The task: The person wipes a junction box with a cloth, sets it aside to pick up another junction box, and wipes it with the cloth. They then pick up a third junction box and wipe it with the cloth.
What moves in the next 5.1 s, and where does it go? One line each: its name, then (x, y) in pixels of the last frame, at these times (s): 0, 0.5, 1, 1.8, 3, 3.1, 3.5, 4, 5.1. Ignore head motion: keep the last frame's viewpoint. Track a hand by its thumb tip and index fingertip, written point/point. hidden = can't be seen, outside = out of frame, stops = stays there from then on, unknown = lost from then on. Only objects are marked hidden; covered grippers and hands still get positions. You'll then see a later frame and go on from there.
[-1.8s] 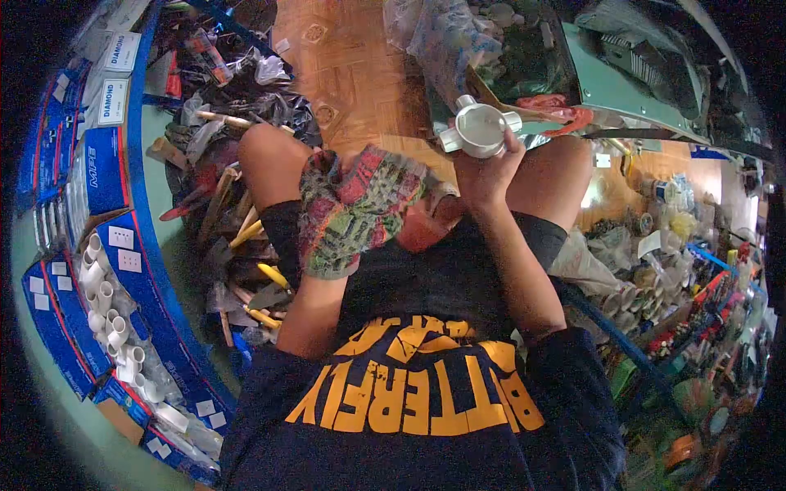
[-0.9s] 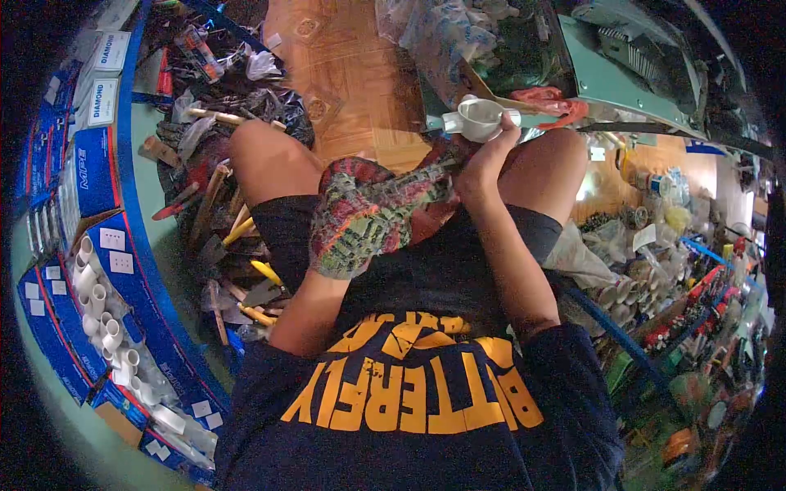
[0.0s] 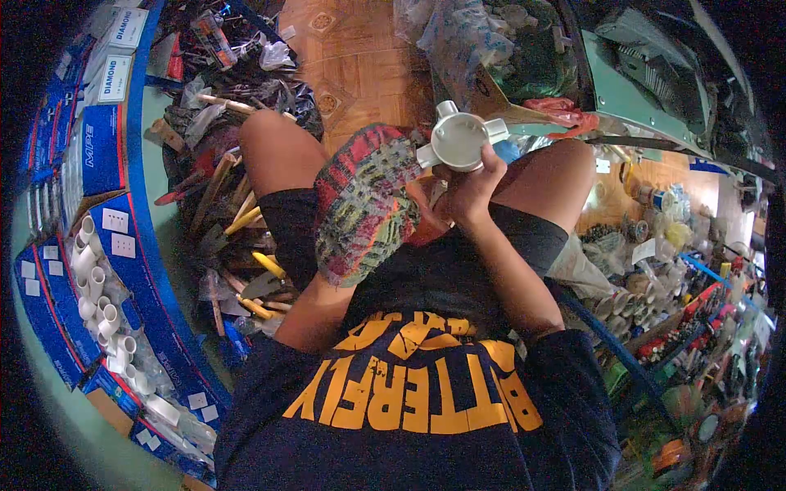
white three-way junction box: (459, 140) (459, 157) (460, 161) (439, 139) (439, 129) (447, 123) (450, 137) (446, 134) (442, 169)
multicolored patterned cloth: (366, 203) (367, 207) (385, 224) (409, 200) (394, 156) (400, 161) (380, 171) (401, 172) (383, 168)
left hand: (390, 201)/(387, 152) (375, 193)/(400, 168) (380, 178)/(379, 165) (413, 173)/(397, 168) (419, 158)/(396, 120) (418, 167)/(405, 118) (393, 166)/(370, 136) (408, 173)/(384, 154) (424, 237)/(429, 223)
right hand: (492, 140)/(462, 121) (483, 171)/(466, 120) (494, 171)/(456, 127) (456, 124)/(439, 126) (444, 129)/(426, 120) (453, 126)/(437, 114) (457, 156)/(466, 131) (450, 164)/(459, 143) (441, 180)/(454, 135)

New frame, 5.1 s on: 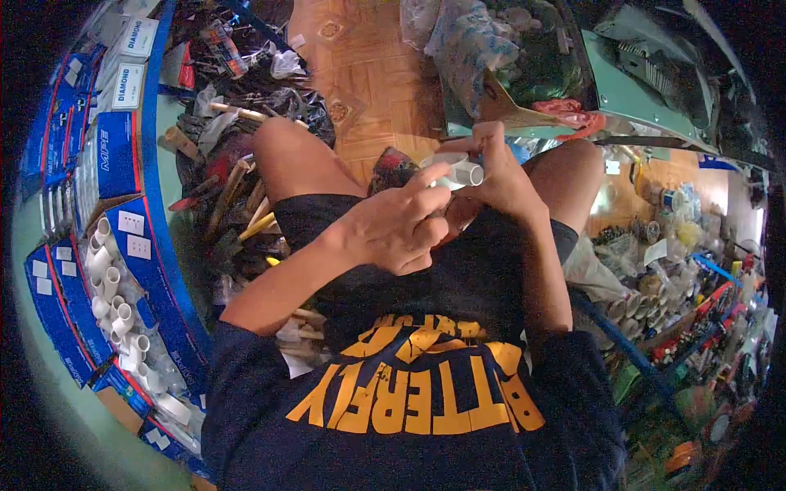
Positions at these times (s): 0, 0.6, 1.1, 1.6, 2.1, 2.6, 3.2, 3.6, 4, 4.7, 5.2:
white three-way junction box: (451, 172) (446, 192) (462, 154) (448, 147) (449, 151) (446, 163) (439, 169) (445, 190) (494, 212) (455, 206) (426, 202)
multicolored patterned cloth: (393, 172) (397, 189) (388, 184) (401, 187) (403, 191) (394, 201) (406, 204) (395, 184) (463, 186) (418, 129) (398, 140)
left hand: (435, 238)/(438, 224) (421, 267)/(428, 254) (344, 183)/(336, 173) (412, 226)/(376, 177) (367, 220)/(353, 175) (342, 218)/(342, 177) (425, 259)/(402, 208) (431, 278)/(450, 254) (470, 277)/(475, 265) (422, 138)/(411, 126) (405, 178)/(398, 144)
right hand: (450, 183)/(462, 138) (434, 157)/(425, 173) (460, 172)/(460, 141) (460, 181)/(448, 148) (455, 189)/(448, 155) (442, 203)/(429, 187) (439, 203)/(441, 175) (442, 209)/(441, 165) (490, 205)/(467, 195) (433, 182)/(432, 128) (432, 202)/(415, 189)

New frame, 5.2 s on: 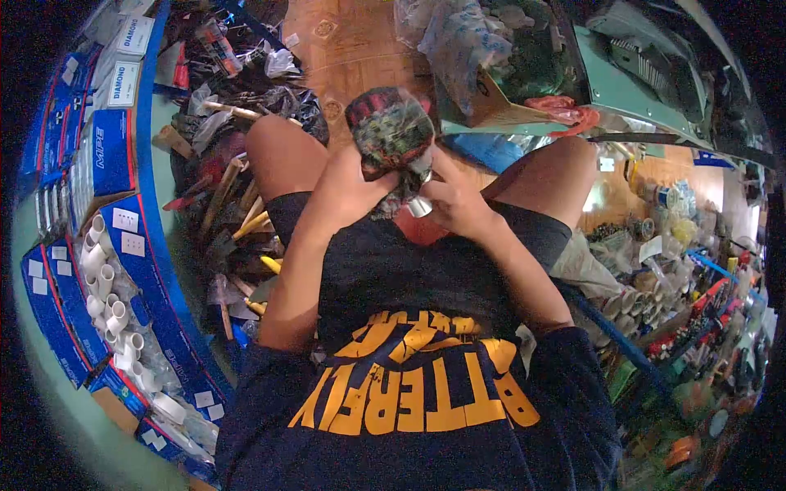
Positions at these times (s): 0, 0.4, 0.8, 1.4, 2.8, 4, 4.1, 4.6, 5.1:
white three-way junction box: (419, 196) (416, 192) (417, 172) (426, 166) (430, 147) (417, 176) (417, 177) (416, 181) (422, 166)
multicolored patterned cloth: (391, 135) (384, 141) (377, 148) (386, 144) (323, 173) (402, 183) (398, 178) stops
left hand: (397, 172)/(391, 139) (384, 168)/(377, 167) (384, 169)/(368, 187) (420, 185)/(397, 166) (316, 180)/(316, 166) (417, 207)/(407, 195) (416, 200)/(408, 188) (410, 222)/(402, 210) (374, 159)/(393, 165)
right hand: (425, 197)/(407, 184) (423, 193)/(411, 183) (418, 208)/(404, 143) (430, 139)/(405, 134) (449, 141)/(429, 114) (415, 160)/(399, 152) (417, 160)/(400, 154) (414, 154)/(397, 155) (438, 141)/(415, 141)

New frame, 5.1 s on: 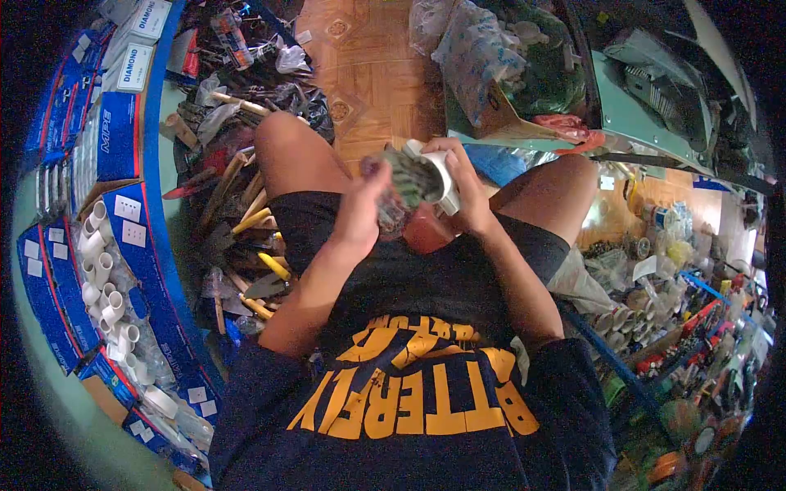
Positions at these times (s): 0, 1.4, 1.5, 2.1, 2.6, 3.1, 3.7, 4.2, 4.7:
multicolored patterned cloth: (403, 187) (396, 163) (396, 155) (409, 160) (408, 151) (418, 162) (328, 181) (386, 175) (375, 180)
left hand: (387, 166)/(404, 174) (420, 197)/(392, 150) (424, 195)/(397, 146) (404, 171)/(397, 152) (410, 178)/(383, 125) (424, 182)/(405, 131) (270, 202)/(298, 150) (427, 228)/(403, 153) (416, 229)/(390, 157)
right hand: (451, 154)/(428, 152) (454, 148)/(427, 142) (454, 151)/(425, 144) (450, 159)/(433, 146) (461, 155)/(436, 144) (455, 161)/(438, 146) (476, 149)/(428, 148) (461, 168)/(418, 156) (454, 156)/(415, 154)

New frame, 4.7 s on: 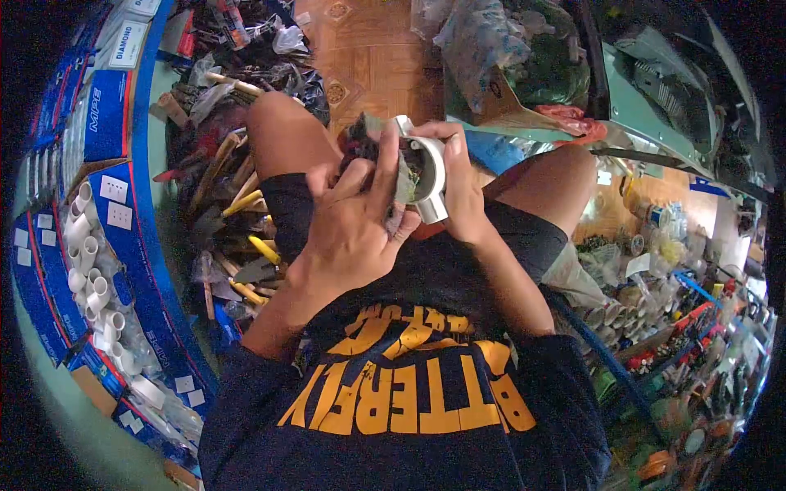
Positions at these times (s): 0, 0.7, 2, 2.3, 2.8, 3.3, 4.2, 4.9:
white three-way junction box: (424, 169) (440, 169) (451, 183) (465, 232) (462, 237) (447, 222) (463, 180) (443, 174)
multicolored patterned cloth: (375, 157) (399, 166) (427, 194) (436, 237) (429, 234) (369, 219) (357, 204) (391, 170)
left hand: (416, 211)/(392, 133) (408, 223)/(392, 149) (441, 206)/(431, 125) (443, 252)/(479, 193) (435, 262)/(473, 213) (357, 207)/(383, 168) (303, 215)/(346, 161) (422, 210)/(405, 140)
right hand: (459, 137)/(417, 133) (461, 125)/(418, 127) (447, 145)/(412, 161) (433, 185)/(405, 191) (419, 184)/(404, 200) (424, 180)/(401, 201) (513, 180)/(447, 106) (450, 195)/(424, 128)

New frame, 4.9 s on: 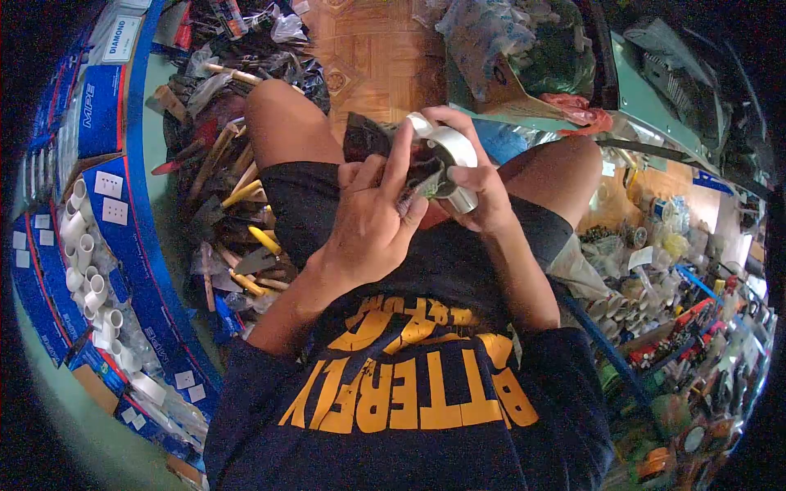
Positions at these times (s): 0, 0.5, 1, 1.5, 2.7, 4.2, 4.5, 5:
white three-way junction box: (447, 162) (443, 157) (443, 172) (453, 164) (442, 155) (458, 158) (456, 161) (470, 145)
multicolored patterned cloth: (393, 157) (395, 150) (408, 170) (393, 147) (407, 140) (424, 128) (415, 135) (382, 136)
left hand: (426, 200)/(407, 126) (419, 196)/(406, 120) (409, 169)/(395, 110) (437, 201)/(403, 116) (441, 186)/(397, 100) (449, 165)/(410, 86) (444, 169)/(427, 92) (359, 149)/(343, 95)
right hand: (455, 183)/(427, 114) (455, 148)/(432, 121) (453, 162)/(422, 133) (465, 151)/(431, 121) (479, 118)/(428, 109) (491, 141)/(472, 129) (488, 132)/(466, 116) (503, 121)/(474, 100)

